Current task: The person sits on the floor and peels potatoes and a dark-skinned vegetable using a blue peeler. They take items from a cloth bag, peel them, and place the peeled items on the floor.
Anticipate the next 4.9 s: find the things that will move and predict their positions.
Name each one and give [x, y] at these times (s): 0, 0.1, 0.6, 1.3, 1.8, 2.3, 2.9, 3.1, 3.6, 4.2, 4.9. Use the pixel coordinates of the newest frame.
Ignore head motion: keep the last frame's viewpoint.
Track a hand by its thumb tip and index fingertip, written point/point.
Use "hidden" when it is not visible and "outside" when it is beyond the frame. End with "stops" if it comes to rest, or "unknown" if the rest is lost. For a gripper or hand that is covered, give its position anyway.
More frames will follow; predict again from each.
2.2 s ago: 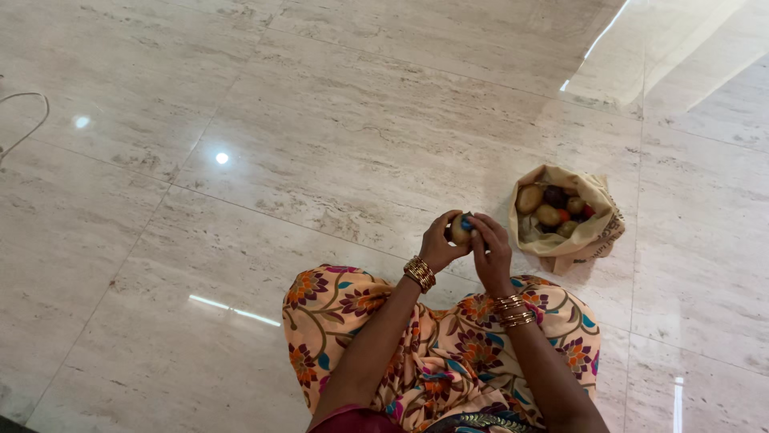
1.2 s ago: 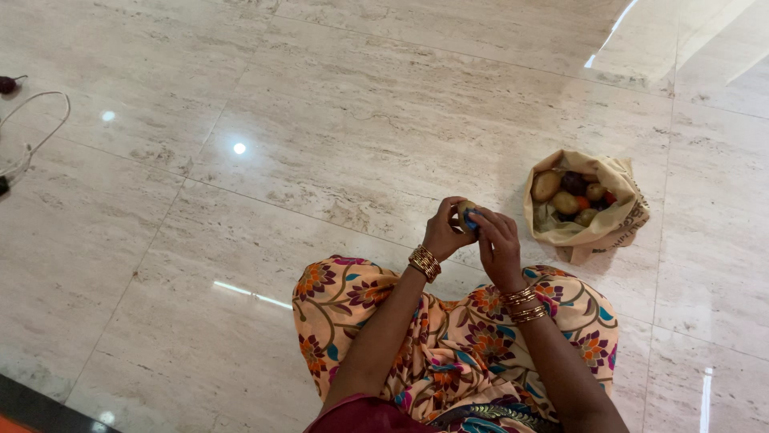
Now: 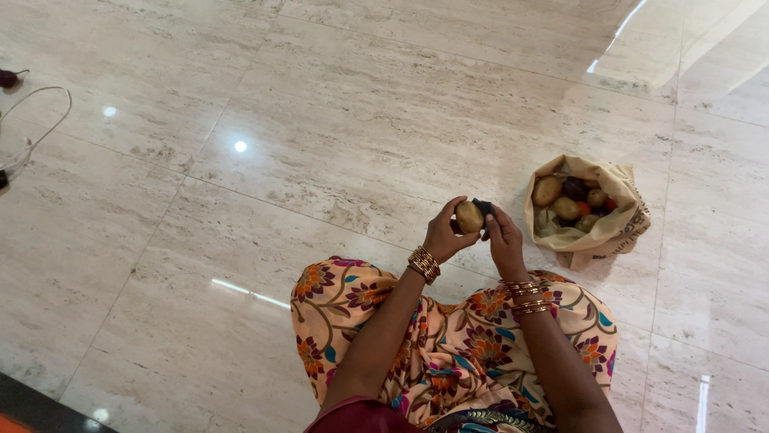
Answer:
round brown potato: [469, 216] [468, 213] [451, 206] [469, 218] [460, 212] [466, 219] [473, 222] [470, 220] [473, 219] [463, 206] [463, 202]
blue peeler: [484, 213] [485, 210] [462, 199] [483, 212] [465, 211] [477, 212] [486, 210] [481, 209] [484, 209] [461, 215] [461, 214]
left hand: [481, 235]/[467, 197] [480, 231]/[464, 191] [471, 221]/[449, 189] [478, 241]/[468, 199] [475, 230]/[459, 198] [479, 239]/[462, 197] [482, 243]/[474, 210] [481, 241]/[472, 206] [481, 242]/[473, 205] [472, 228]/[461, 194] [471, 225]/[453, 183]
right hand: [489, 215]/[485, 203] [487, 215]/[486, 200] [470, 212]/[467, 194] [486, 217]/[485, 203] [473, 225]/[471, 208] [480, 220]/[480, 204] [491, 217]/[490, 205] [486, 218]/[485, 205] [490, 216]/[488, 203] [474, 228]/[466, 210] [470, 227]/[463, 212]

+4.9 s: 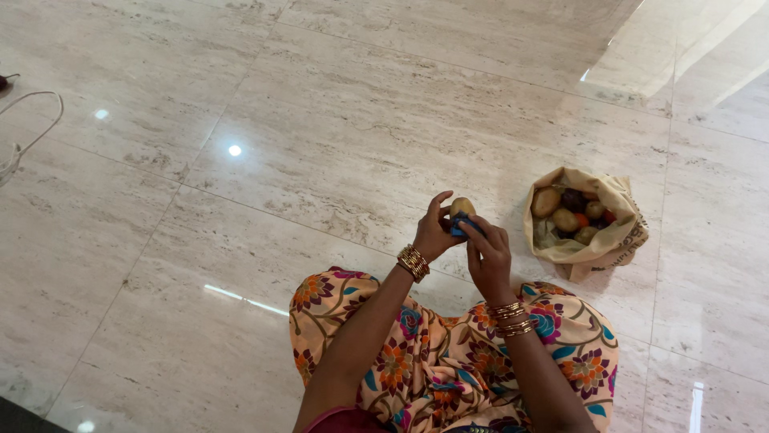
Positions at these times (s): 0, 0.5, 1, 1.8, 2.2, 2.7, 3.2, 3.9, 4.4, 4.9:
blue peeler: [461, 225] [485, 214] [464, 221] [486, 220] [466, 224] [486, 217] [466, 224] [469, 224] [485, 206] [472, 220]
left hand: [471, 235]/[453, 192] [478, 242]/[466, 207] [472, 232]/[457, 197] [477, 242]/[463, 203] [473, 233]/[456, 201] [477, 240]/[467, 209] [473, 229]/[460, 198] [476, 233]/[467, 205] [480, 238]/[472, 207] [473, 230]/[465, 205]
right hand: [470, 238]/[463, 223] [490, 225]/[488, 209] [471, 236]/[467, 217] [487, 227]/[488, 212] [475, 237]/[469, 218] [491, 229]/[489, 211] [476, 239]/[471, 219] [482, 237]/[475, 219] [491, 215]/[491, 199] [485, 232]/[477, 215]

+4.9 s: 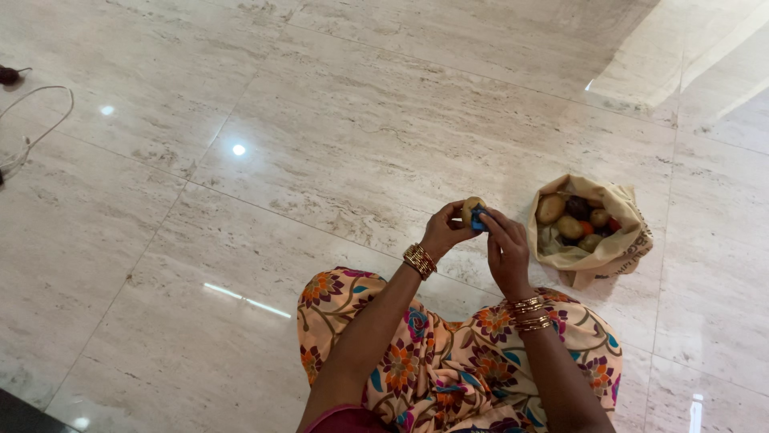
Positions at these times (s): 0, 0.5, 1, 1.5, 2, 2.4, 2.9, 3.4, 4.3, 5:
round brown potato: [472, 210] [474, 214] [472, 216] [471, 211] [474, 217] [471, 214] [488, 220] [475, 210] [473, 207] [481, 217]
blue peeler: [478, 219] [487, 210] [483, 211] [477, 219] [489, 214] [478, 221] [503, 213] [485, 220] [478, 219] [498, 215]
right hand: [491, 232]/[484, 215] [494, 223]/[492, 207] [493, 225]/[488, 206] [487, 233]/[479, 215] [495, 229]/[493, 210] [485, 238]/[479, 220] [508, 225]/[504, 207] [489, 236]/[489, 217] [488, 236]/[485, 215] [499, 225]/[499, 205]

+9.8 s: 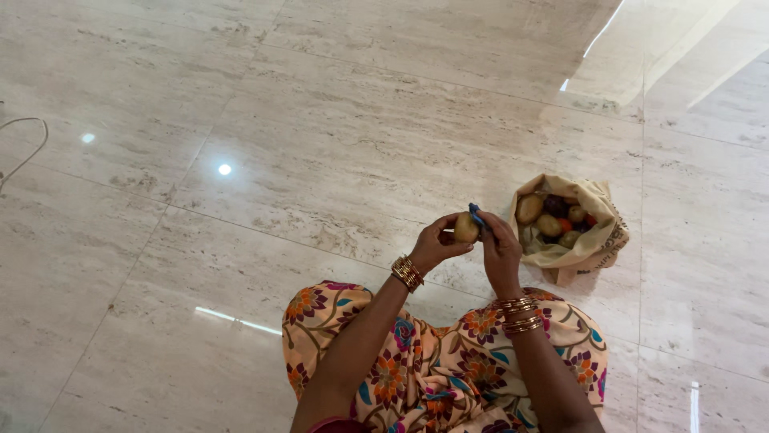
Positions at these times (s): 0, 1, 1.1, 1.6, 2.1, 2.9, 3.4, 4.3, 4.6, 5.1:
round brown potato: [466, 227] [459, 221] [453, 217] [456, 221] [442, 213] [453, 224] [444, 218] stops
blue peeler: [477, 218] [469, 212] [465, 215] [466, 219] [457, 219] [468, 219] [455, 227] [457, 226] [465, 224] [451, 230]
left hand: [470, 248]/[465, 215] [462, 240]/[454, 209] [459, 233]/[450, 207] [460, 237]/[456, 208] [453, 230]/[439, 198] [465, 240]/[446, 210] [458, 236]/[441, 204] [461, 237]/[441, 207] [463, 243]/[451, 212] [459, 240]/[448, 209]
right hand: [483, 227]/[480, 212] [477, 223]/[473, 208] [472, 228]/[470, 211] [476, 232]/[469, 215] [466, 233]/[463, 216] [474, 228]/[468, 212] [463, 239]/[457, 222] [463, 240]/[459, 223] [472, 236]/[470, 217] [461, 245]/[454, 228]

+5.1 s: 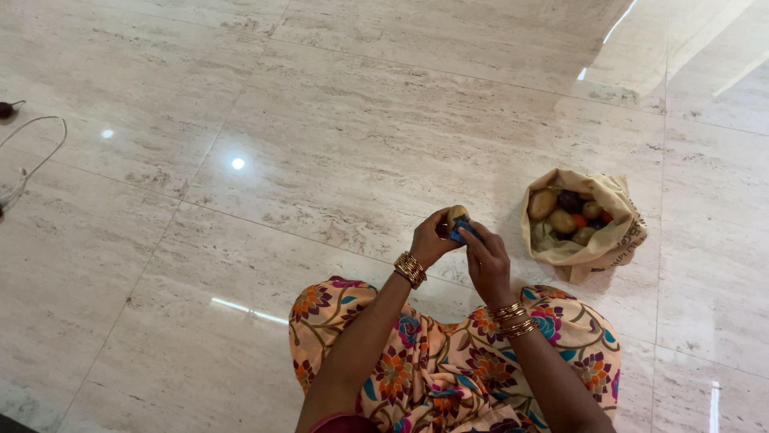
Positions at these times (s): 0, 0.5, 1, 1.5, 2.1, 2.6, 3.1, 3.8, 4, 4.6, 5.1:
round brown potato: [457, 219] [469, 231] [453, 216] [466, 223] [413, 205] [414, 204] [424, 200] [431, 193] stops
blue peeler: [459, 230] [483, 224] [461, 229] [482, 230] [513, 220] [602, 218] [606, 217] [602, 220] [602, 217] [566, 208] [518, 215]
large oval potato: [542, 204] [542, 204] [542, 204] [542, 204] [542, 204] [542, 204] [542, 204] [526, 212] [522, 214] [508, 221] [454, 216]
left hand: [468, 240]/[456, 209] [478, 252]/[470, 216] [467, 235]/[455, 203] [475, 245]/[465, 210] [412, 222]/[400, 195] [412, 223]/[395, 196] [426, 218]/[406, 184] [547, 205]/[557, 193] [552, 201]/[557, 191] [520, 241]/[502, 204] [465, 235]/[448, 202]
right hand: [469, 245]/[462, 228] [489, 228]/[485, 213] [469, 243]/[463, 225] [484, 231]/[478, 220] [519, 221]/[513, 210] [611, 219]/[605, 208] [613, 218]/[610, 208] [611, 221]/[606, 212] [609, 217]/[604, 209] [573, 208]/[568, 201] [528, 211]/[521, 204]

